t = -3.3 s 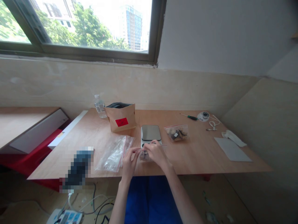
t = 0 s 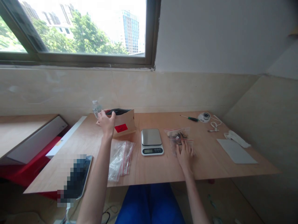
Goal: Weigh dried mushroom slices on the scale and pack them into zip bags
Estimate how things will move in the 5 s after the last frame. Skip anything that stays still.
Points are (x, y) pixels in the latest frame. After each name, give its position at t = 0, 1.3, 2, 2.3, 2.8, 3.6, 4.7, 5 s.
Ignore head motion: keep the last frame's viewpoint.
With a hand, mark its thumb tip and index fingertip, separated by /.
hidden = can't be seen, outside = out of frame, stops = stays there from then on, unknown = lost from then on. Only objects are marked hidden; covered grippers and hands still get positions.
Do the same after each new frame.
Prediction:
brown paper pouch with red label: (121, 123) (127, 135) (127, 134) (127, 132) (122, 124) stops
handful of dried mushroom slices: hidden hidden (131, 145) (144, 137) (150, 136) stops
left hand: (113, 112)/(110, 110) (120, 142)/(120, 139) (120, 139)/(120, 136) (118, 130)/(117, 129) (114, 119)/(111, 115) (132, 155)/(136, 154) (145, 145)/(144, 139) (149, 139)/(149, 138)

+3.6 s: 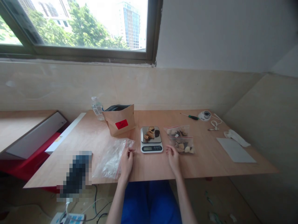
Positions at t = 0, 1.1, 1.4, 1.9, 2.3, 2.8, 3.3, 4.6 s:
brown paper pouch with red label: (120, 120) (120, 120) (120, 120) (120, 120) (121, 120) (127, 132) (127, 132) (120, 120)
left hand: (132, 152)/(135, 152) (144, 143)/(144, 137) (148, 137)/(148, 135) (141, 128)/(139, 124) (115, 105)/(111, 101) (118, 133)/(120, 131) (122, 139)/(124, 136) (133, 136)/(135, 131)
right hand: (169, 149)/(166, 146) (153, 138)/(149, 133) (153, 139)/(151, 135) (161, 140)/(158, 135) (155, 129)/(150, 125) (126, 140)/(124, 142) (118, 136)/(115, 132) (150, 140)/(145, 136)

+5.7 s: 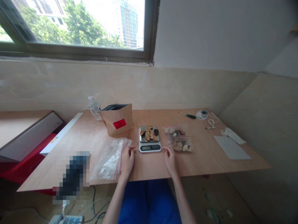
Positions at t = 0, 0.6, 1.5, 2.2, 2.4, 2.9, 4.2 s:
tan mushroom slice: (147, 137) (147, 136) (162, 158) (163, 158) (162, 158) (165, 158) (155, 135)
dark mushroom slice: (156, 132) (156, 132) (156, 132) (156, 132) (156, 132) (156, 132) (152, 148)
left hand: (132, 150)/(135, 149) (149, 141)/(149, 134) (161, 161)/(166, 156) (158, 163)/(163, 154) (154, 162)/(160, 152) (151, 141)/(151, 136) (149, 148)/(148, 146)
right hand: (165, 150)/(162, 149) (166, 150)/(161, 149) (174, 150)/(171, 147) (159, 160)/(161, 153) (161, 161)/(163, 155) (164, 161)/(166, 153) (158, 133)/(160, 127)

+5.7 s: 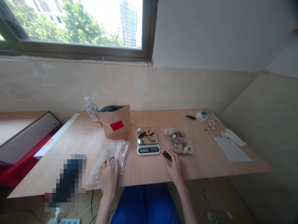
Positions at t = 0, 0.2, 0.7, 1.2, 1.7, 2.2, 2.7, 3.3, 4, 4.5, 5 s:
dark mushroom slice: (167, 156) (167, 156) (167, 156) (167, 156) (168, 156) (168, 156) (168, 156) (168, 155) (168, 156) (164, 153) (143, 141)
dark mushroom slice: (141, 136) (141, 136) (141, 136) (141, 134) (139, 133) (145, 132) (143, 136) (139, 143) (157, 164) (154, 163) (154, 163)
tan mushroom slice: (144, 141) (144, 141) (144, 141) (144, 141) (144, 141) (144, 141) (144, 141) (144, 141) (144, 141) (144, 142) (142, 169)
left hand: (117, 161)/(113, 158) (117, 161)/(114, 159) (131, 145)/(131, 140) (141, 134)/(142, 132) (138, 133)/(140, 132) (146, 135)/(148, 129) (147, 128)/(149, 127) (137, 144)/(139, 142) (153, 162)/(155, 160) (146, 145)/(146, 141) (144, 171)/(145, 167)
right hand: (167, 158)/(166, 152) (167, 158)/(166, 152) (166, 158)/(166, 153) (166, 158)/(166, 152) (168, 158)/(167, 154) (168, 158)/(167, 154) (168, 157)/(167, 154) (168, 158)/(167, 154) (169, 158)/(167, 153) (167, 155)/(163, 149) (148, 144)/(145, 140)

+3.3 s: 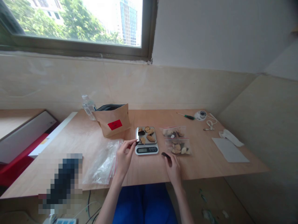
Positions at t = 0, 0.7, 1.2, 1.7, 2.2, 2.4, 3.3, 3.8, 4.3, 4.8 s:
dark mushroom slice: (166, 156) (166, 156) (162, 153) (142, 141) stops
dark mushroom slice: (137, 142) (155, 164) (152, 163) (152, 163) (151, 161) (151, 161) (152, 162) (147, 134) stops
tan mushroom slice: (143, 140) (143, 140) (142, 142) (140, 169) (143, 166) (144, 166) (143, 167) (151, 165) (158, 163) (165, 162)
left hand: (135, 144)/(137, 141) (151, 163)/(153, 160) (144, 145)/(144, 141) (142, 171)/(143, 167) (145, 172)/(147, 168) (144, 172)/(147, 167) (145, 172)/(147, 168) (145, 172)/(147, 168) (145, 172)/(148, 169) (165, 168)/(169, 160)
right hand: (166, 158)/(165, 154) (167, 158)/(165, 154) (165, 155)/(161, 149) (146, 144)/(143, 139) (152, 165)/(151, 160) (153, 164)/(151, 161) (155, 163)/(154, 164) (149, 133)/(148, 133) (156, 137)/(153, 135) (172, 163)/(168, 160)

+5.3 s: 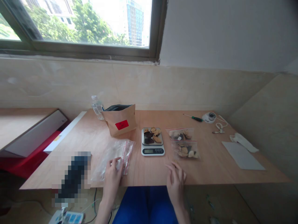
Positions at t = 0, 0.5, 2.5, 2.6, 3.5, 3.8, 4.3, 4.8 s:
brown paper pouch with red label: (121, 121) (121, 121) (127, 133) (127, 134) (125, 131) (124, 118) stops
brown and tan mushroom slice: hidden hidden hidden hidden hidden (156, 140) (169, 155) (171, 156)
left hand: (122, 162)/(120, 158) (110, 122)/(102, 120) (119, 144)/(120, 145) (119, 144)/(119, 145) (114, 130)/(114, 129) (117, 113)/(107, 106) (150, 142)/(150, 137) (148, 144)/(148, 145)
right hand: (170, 172)/(166, 166) (158, 177)/(151, 174) unknown

